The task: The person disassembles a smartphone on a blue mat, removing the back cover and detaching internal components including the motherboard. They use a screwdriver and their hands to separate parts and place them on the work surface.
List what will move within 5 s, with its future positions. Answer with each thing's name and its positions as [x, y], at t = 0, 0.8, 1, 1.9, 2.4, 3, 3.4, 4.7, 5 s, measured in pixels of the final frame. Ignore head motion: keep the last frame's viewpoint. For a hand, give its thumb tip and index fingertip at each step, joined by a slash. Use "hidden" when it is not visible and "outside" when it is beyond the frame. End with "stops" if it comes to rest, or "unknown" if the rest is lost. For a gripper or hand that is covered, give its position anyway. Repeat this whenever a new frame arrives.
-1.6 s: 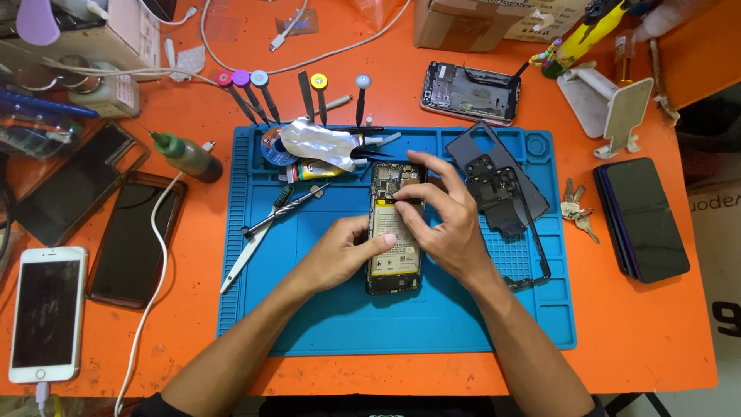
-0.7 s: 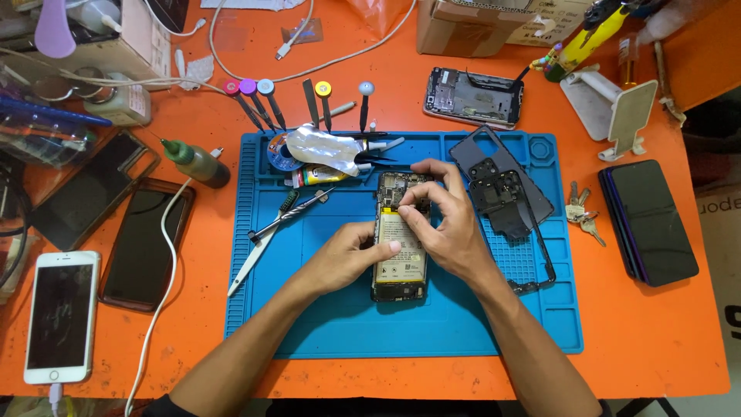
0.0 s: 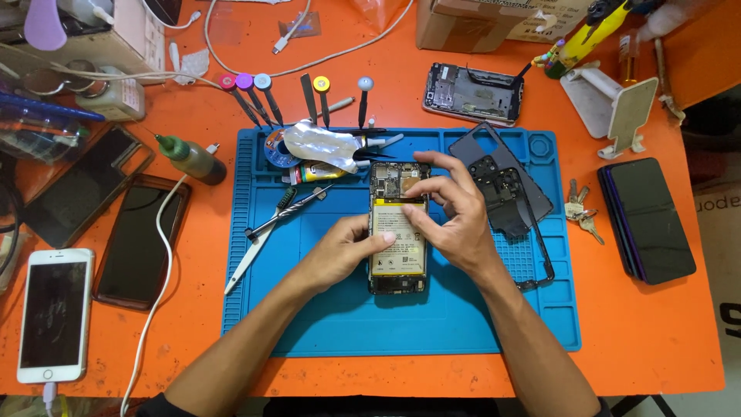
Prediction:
right hand: [407, 205]/[405, 193] [417, 195]/[399, 197] [416, 196]/[396, 199] [407, 210]/[409, 207] [401, 208]/[401, 197] [407, 207]/[405, 200] [430, 190]/[425, 173] [428, 192]/[433, 190] [433, 187]/[433, 181]

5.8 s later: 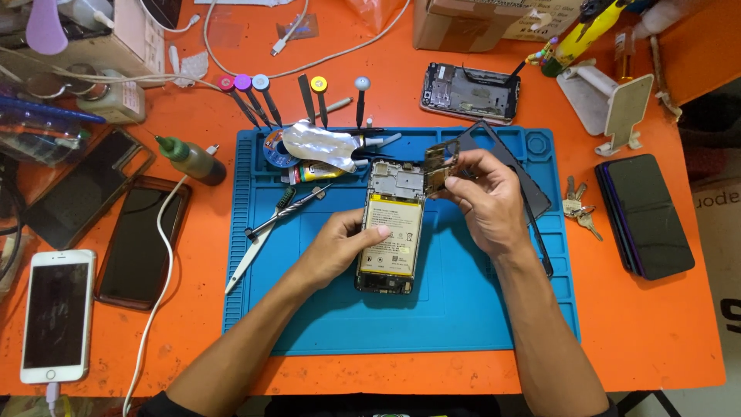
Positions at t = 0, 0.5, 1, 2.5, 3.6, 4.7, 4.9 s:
opened smartphone with battery: [391, 228] [390, 226] [391, 226] [377, 271] stops
phone motherboard: [440, 168] [444, 165] [441, 166] [379, 219] stops
left hand: [391, 227]/[400, 229] [390, 225]/[396, 229] [390, 229]/[395, 232] [378, 224]/[379, 211] [373, 228]/[372, 200] [375, 225]/[382, 195] [374, 225]/[384, 196]
right hand: [446, 178]/[446, 161] [442, 176]/[450, 164] [439, 174]/[446, 167] [403, 211]/[392, 207] [409, 223]/[402, 217] [401, 221]/[398, 228] [401, 221]/[399, 229]

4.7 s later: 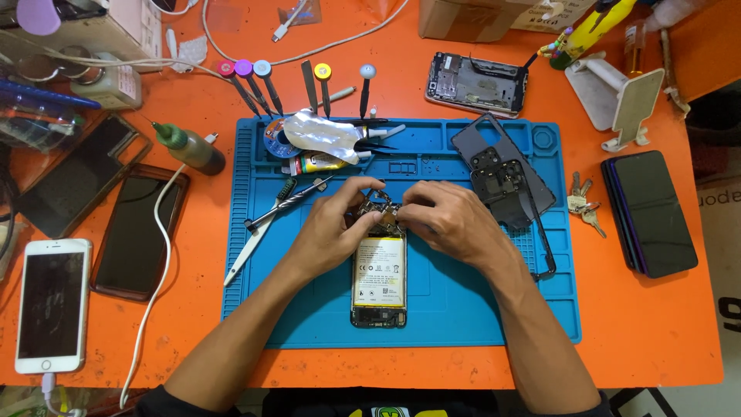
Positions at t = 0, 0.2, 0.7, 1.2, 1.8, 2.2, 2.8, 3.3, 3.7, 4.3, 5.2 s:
left hand: [376, 218]/[385, 187] [376, 218]/[387, 189] [371, 214]/[382, 184] [376, 218]/[389, 189] [364, 212]/[368, 183] [362, 218]/[365, 197] [361, 223]/[364, 204] [367, 217]/[375, 198] [369, 217]/[375, 200] [370, 219]/[380, 202] [373, 222]/[378, 203]
right hand: [404, 214]/[400, 221] [403, 214]/[401, 223] [399, 216]/[399, 220] [401, 218]/[400, 222] [405, 219]/[404, 220] [413, 189]/[405, 187] [405, 188]/[394, 180] [411, 213]/[402, 208] [403, 228]/[395, 205] [408, 231]/[397, 207] [402, 212]/[392, 213]

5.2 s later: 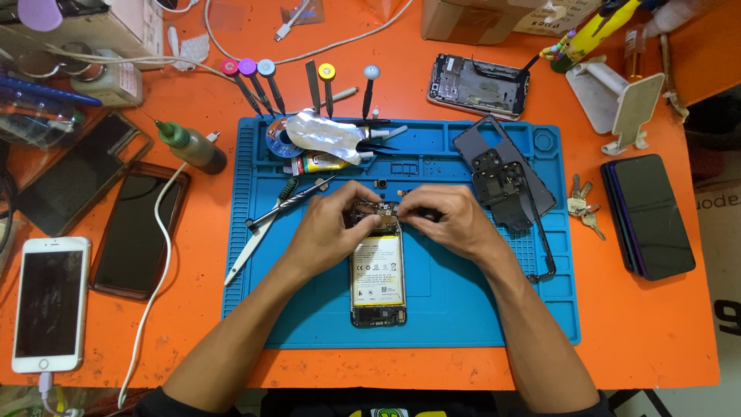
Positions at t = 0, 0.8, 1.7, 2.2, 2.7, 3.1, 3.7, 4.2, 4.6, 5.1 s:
phone motherboard: [377, 218] [382, 219] [409, 200] [413, 197] [417, 200] [415, 196] [417, 201] stops
black tweezers: [373, 146] [373, 146] [373, 146] [381, 169] [390, 194] [399, 221] [399, 234] [397, 236] [400, 234] [390, 235]
left hand: [376, 223]/[381, 204] [380, 221]/[386, 203] [334, 177]/[337, 175] [385, 148]/[382, 153] [384, 116]/[388, 121] [394, 229]/[399, 218] [390, 246]/[396, 236] [391, 248]/[397, 236] [394, 247]/[400, 235] [389, 239]/[398, 230]
right hand: [404, 213]/[394, 213] [405, 219]/[403, 219] [413, 218]/[408, 182] [414, 209]/[411, 181] [417, 210]/[413, 180] [417, 207]/[405, 168] [418, 208]/[409, 169] [419, 210]/[411, 171] [417, 213]/[415, 171] [419, 213]/[418, 172]

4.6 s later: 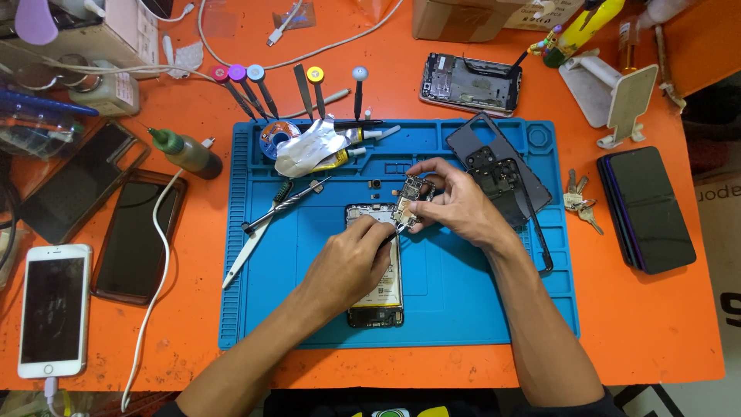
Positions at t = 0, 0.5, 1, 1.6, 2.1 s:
black tweezers: [394, 233] [383, 235] [375, 233] [380, 232] [370, 230]
left hand: [388, 246]/[394, 234] [383, 238]/[392, 229] [379, 238]/[382, 227] [387, 237]/[386, 230] [377, 234]/[381, 224]
right hand: [410, 211]/[407, 170] [412, 212]/[410, 171] [411, 213]/[410, 172] [410, 217]/[410, 178] [414, 196]/[410, 157]

